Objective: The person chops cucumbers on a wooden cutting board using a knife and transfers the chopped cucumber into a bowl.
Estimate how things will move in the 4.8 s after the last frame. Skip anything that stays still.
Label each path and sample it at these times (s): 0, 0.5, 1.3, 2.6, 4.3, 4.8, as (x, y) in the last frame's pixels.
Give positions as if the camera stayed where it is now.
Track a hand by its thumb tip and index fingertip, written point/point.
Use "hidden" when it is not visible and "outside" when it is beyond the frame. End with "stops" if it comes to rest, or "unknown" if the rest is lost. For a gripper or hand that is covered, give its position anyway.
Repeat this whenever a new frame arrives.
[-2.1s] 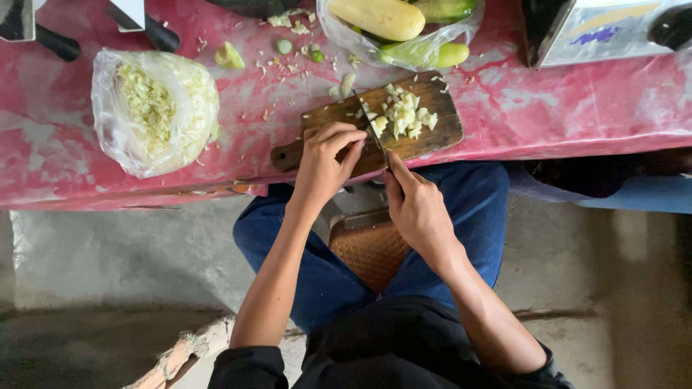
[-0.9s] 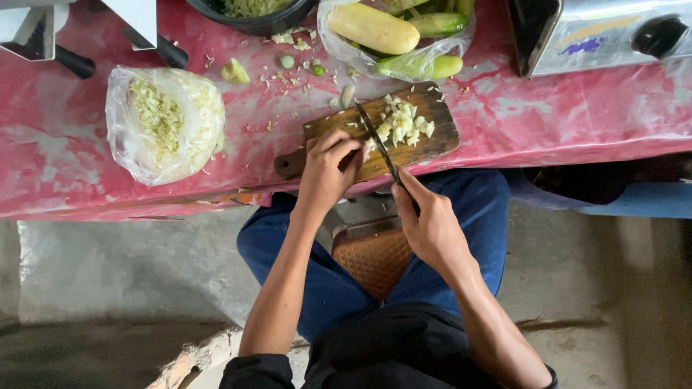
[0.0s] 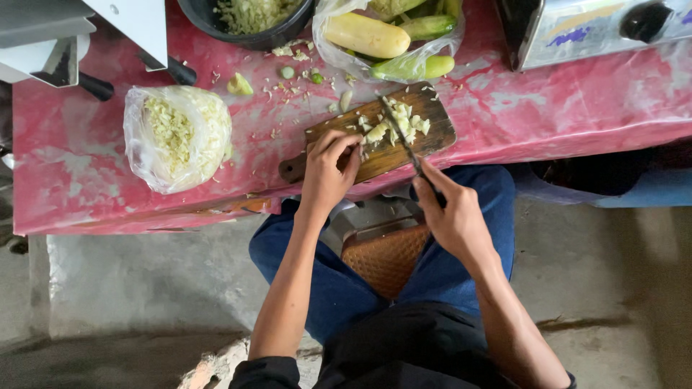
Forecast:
kitchen knife: (409, 149) (418, 149) (410, 74) outside outside (431, 99)
wooden cutting board: (377, 133) (395, 133) (299, 41) outside outside (369, 140)
pile of chopped cucumber: (397, 124) (387, 124) (293, 14) outside stops
left hand: (357, 151)/(359, 140) (364, 189)/(342, 111) (276, 117)/outside outside (226, 79)/outside (346, 191)/(308, 133)
right hand: (417, 184)/(423, 160) (426, 181)/(431, 158) (428, 121)/(418, 86) outside outside (455, 134)/(439, 113)

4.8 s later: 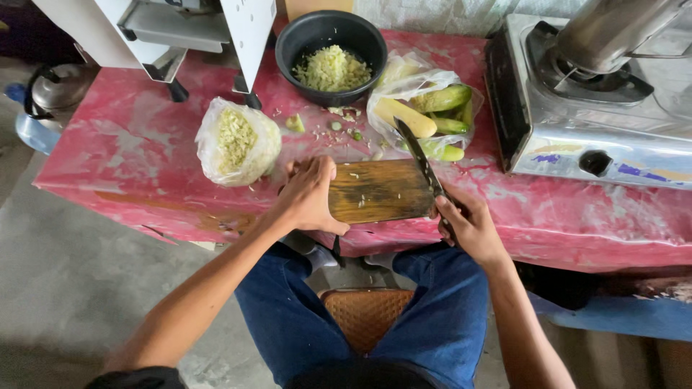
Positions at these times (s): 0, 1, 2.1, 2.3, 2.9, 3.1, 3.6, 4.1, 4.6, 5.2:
kitchen knife: (426, 171) (421, 211) (398, 216) (394, 212) (390, 205) (394, 206) (390, 208) (389, 207) (395, 213) (400, 205)
small pale cucumber slice: (378, 155) (366, 148) (378, 187) stops
left hand: (344, 226)/(331, 172) (369, 156)/(361, 148) (377, 196)/(376, 194) (378, 197)/(377, 196) (378, 197)/(378, 195) (377, 195)/(377, 192) (376, 194)/(379, 188) stops
right hand: (439, 198)/(429, 184) (423, 242)/(420, 222) (403, 245)/(408, 223) (398, 238)/(404, 219) (394, 233)/(399, 213) (400, 233)/(405, 213) (396, 232)/(400, 213) (394, 233)/(399, 215) (400, 239)/(406, 220) (402, 235)/(406, 215)

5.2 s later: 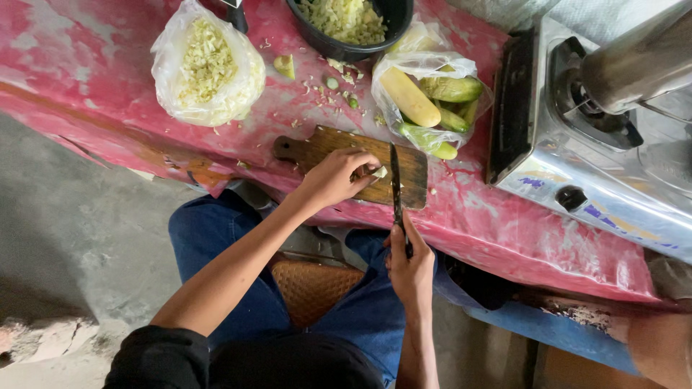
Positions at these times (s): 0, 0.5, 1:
kitchen knife: (397, 197) (409, 202) (420, 204)
right hand: (393, 230)/(400, 208) (408, 236)/(411, 215) (417, 232)/(423, 210)

